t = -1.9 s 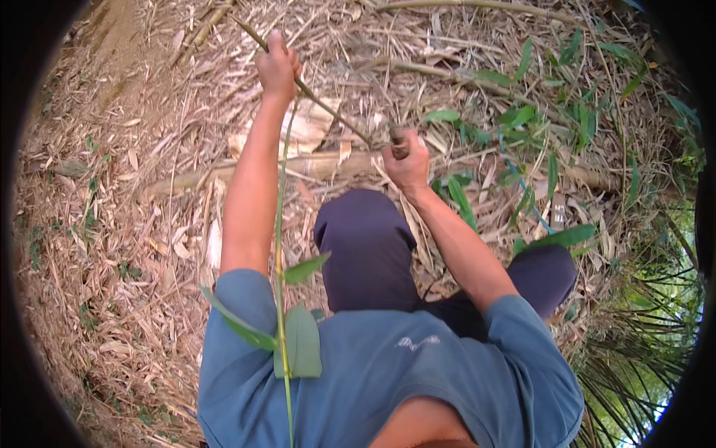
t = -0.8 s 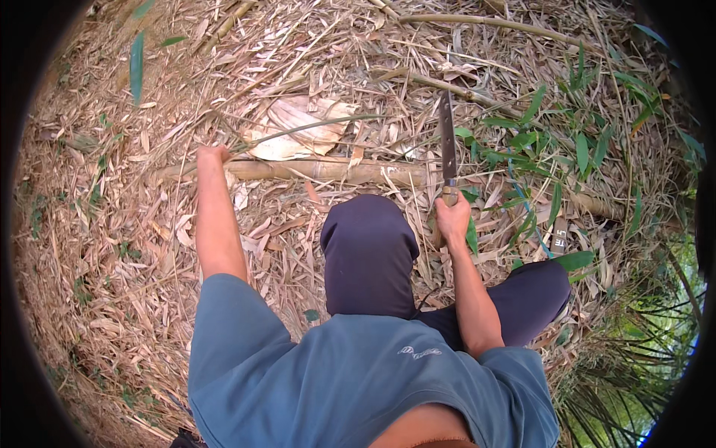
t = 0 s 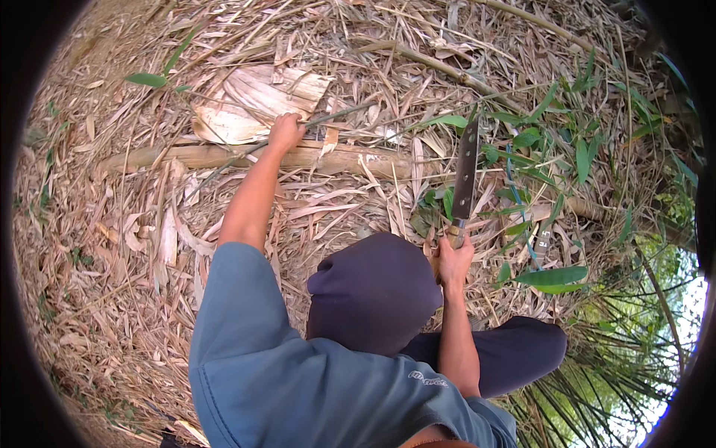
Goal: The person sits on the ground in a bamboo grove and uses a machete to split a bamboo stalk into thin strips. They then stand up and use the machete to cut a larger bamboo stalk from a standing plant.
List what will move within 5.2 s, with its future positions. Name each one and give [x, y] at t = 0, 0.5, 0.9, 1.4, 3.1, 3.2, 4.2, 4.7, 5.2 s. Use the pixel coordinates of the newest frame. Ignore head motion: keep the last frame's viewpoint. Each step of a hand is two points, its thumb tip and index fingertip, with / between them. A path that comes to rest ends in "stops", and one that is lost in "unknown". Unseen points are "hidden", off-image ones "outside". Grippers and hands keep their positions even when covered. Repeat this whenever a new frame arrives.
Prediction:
machete with wooden handle: [464, 190] [464, 201] [452, 189] [457, 203] [439, 200] [439, 199] [433, 198] stops
thin green bamboo branch: [285, 132] [273, 64] [202, 16] [277, 130] [315, 126] [312, 124] [314, 141] [307, 147] [299, 151]
left hand: [299, 124]/[298, 121] [277, 68]/[278, 64] [157, 14]/[158, 0] [238, 119]/[245, 139] [284, 169]/[274, 171] [285, 169]/[275, 170] [292, 193]/[281, 186] [297, 188]/[293, 187] [371, 186]/[371, 187]
right hand: [442, 238]/[444, 235] [442, 246]/[443, 243] [436, 237]/[438, 232] [437, 242]/[438, 243] [426, 242]/[428, 240] stops

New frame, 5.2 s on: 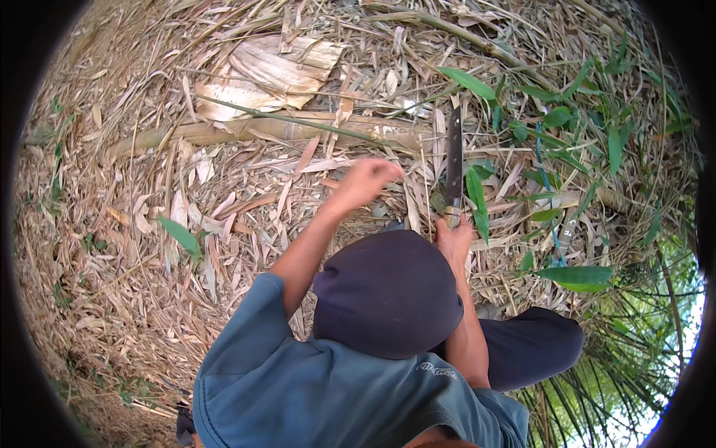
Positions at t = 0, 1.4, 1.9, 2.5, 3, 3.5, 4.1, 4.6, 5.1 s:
machete with wooden handle: [454, 175] [450, 174] [442, 155] [351, 131] [342, 126] [352, 128] [342, 130] [360, 122] [387, 125]
thin green bamboo branch: [308, 123] [294, 113] [326, 131] [327, 129] [319, 133] [318, 137] [318, 137] [317, 133] [289, 146]
left hand: [387, 160]/[387, 161] [252, 126]/[246, 125] [302, 148]/[297, 147] [320, 133]/[311, 136] [302, 128]/[296, 146] [291, 134]/[284, 152] [291, 137]/[287, 156] [290, 138]/[283, 156] [283, 139]/[280, 140]
right hand: [441, 220]/[444, 216] [439, 219]/[445, 214] [434, 208]/[442, 202] [366, 171]/[382, 160] [363, 169]/[379, 155] [372, 169]/[387, 156] [361, 169]/[375, 156] [380, 162]/[388, 158] [390, 169]/[400, 161]

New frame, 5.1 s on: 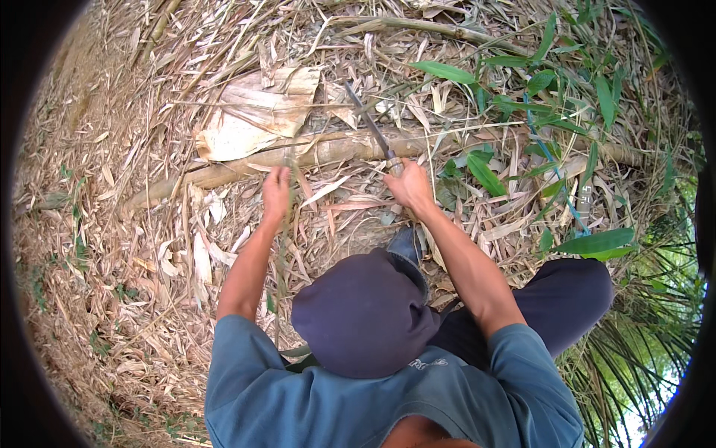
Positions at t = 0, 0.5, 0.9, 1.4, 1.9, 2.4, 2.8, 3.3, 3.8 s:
machete with wooden handle: [377, 134] [367, 137] [368, 136] [373, 156] [377, 155] [376, 154] [375, 154] [375, 153] [334, 132]
thin green bamboo branch: [291, 174] [199, 150] [256, 125] [272, 130] [283, 141] [293, 161] [294, 161] [308, 164] [320, 156]
left hand: [283, 169]/[282, 169] [206, 151]/[210, 153] [250, 125]/[264, 125] [268, 136]/[283, 136] [282, 144]/[293, 139] [287, 156]/[297, 149] [294, 163]/[301, 159] [303, 172]/[304, 173] [310, 167]/[306, 169]
right hand: [389, 177]/[398, 167] [385, 184]/[395, 168] [389, 185]/[401, 167] [394, 197]/[404, 180] [400, 195]/[408, 181] [400, 196]/[409, 178] [399, 197]/[406, 180] [401, 195]/[408, 178] [363, 174]/[371, 159]

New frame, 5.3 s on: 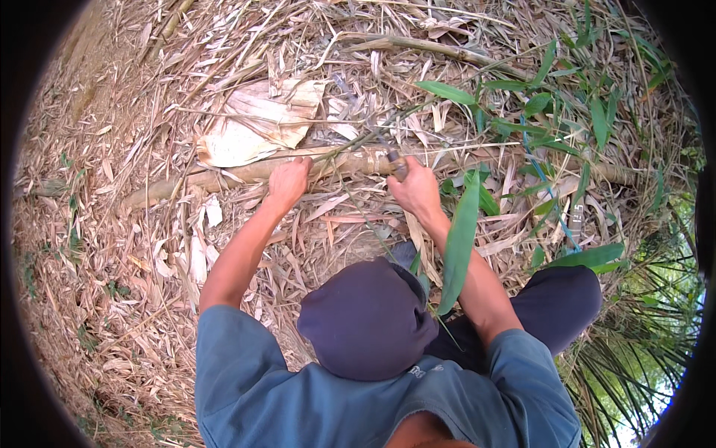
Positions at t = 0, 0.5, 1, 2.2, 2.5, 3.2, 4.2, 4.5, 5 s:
machete with wooden handle: [387, 148] [336, 147] [343, 145] [455, 69] [357, 122] [344, 159] [344, 153] [368, 157] [378, 165]
thin green bamboo branch: [333, 153] [332, 155] [317, 166] [247, 152] [310, 167] [323, 173] [324, 162] [316, 180] [318, 183]
leafy bamboo twig: hidden hidden hidden [421, 137] [470, 100] stops
left hand: [305, 170]/[305, 167] [303, 174]/[307, 168] [301, 179]/[303, 171] [260, 160]/[264, 163] [312, 164]/[315, 168] [327, 180]/[338, 186] [325, 167]/[336, 175] [308, 173]/[320, 174] [298, 189]/[282, 184]
right hand: [393, 178]/[405, 168] [361, 185]/[369, 170] [366, 181]/[379, 172] [442, 126]/[448, 122] [376, 183]/[383, 173] [364, 200]/[374, 187] [362, 190]/[372, 181] [374, 190]/[378, 195] [393, 203]/[396, 202]

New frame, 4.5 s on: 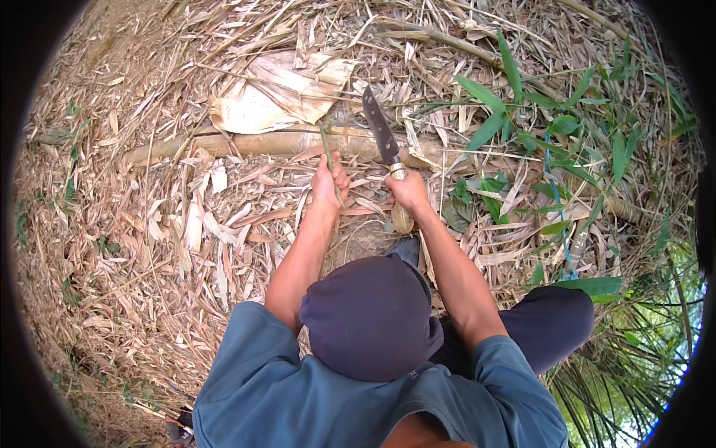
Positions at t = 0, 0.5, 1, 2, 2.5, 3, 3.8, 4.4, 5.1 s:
machete with wooden handle: [387, 146] [396, 156] [396, 155] [367, 140] [355, 144] [316, 129] [398, 130] [411, 128] [443, 139]
thin green bamboo branch: [330, 160] [330, 164] [326, 163] [335, 152] [343, 150] [345, 148] [330, 144] [333, 132] [323, 122]
left hand: [323, 152]/[334, 155] [309, 166]/[292, 159] [301, 167]/[297, 158] [329, 152]/[327, 164] [330, 152]/[327, 164] [332, 152]/[330, 163] [327, 146]/[323, 147] [324, 140]/[330, 134] [326, 139]/[322, 135]
right hand: [387, 180]/[390, 186] [405, 196]/[408, 196] [406, 196]/[410, 196] [389, 183]/[403, 170] [380, 182]/[393, 169] [361, 176]/[371, 163] [401, 177]/[409, 170] [413, 182]/[420, 176] [437, 194]/[444, 188]

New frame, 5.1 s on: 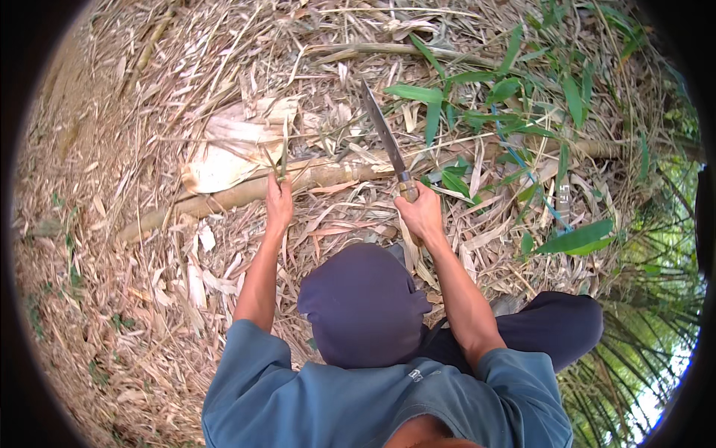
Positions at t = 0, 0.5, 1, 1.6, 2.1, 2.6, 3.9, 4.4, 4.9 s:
machete with wooden handle: [390, 146] [575, 118] [651, 264] [655, 329] [646, 317] [645, 295] [627, 251] [625, 237] [622, 178]
thin green bamboo branch: [282, 162] [472, 97] [601, 157] [590, 149] [590, 237] [622, 257] [547, 138] [569, 151] hidden
left hand: [288, 178]/[285, 174] [482, 108]/[488, 106] [605, 169]/[599, 161] [583, 153]/[577, 155] [588, 234]/[588, 234] [619, 271]/[616, 264] [551, 149]/[540, 135] [568, 165]/[566, 152] [557, 210]/[549, 211]
right hand: [399, 198]/[406, 190] [542, 183]/[548, 178] [626, 286]/[622, 282] [625, 341]/[625, 336] [609, 338]/[611, 335] [603, 325]/[607, 321] [595, 287]/[594, 280] [589, 274]/[588, 273] [583, 246]/[599, 249]

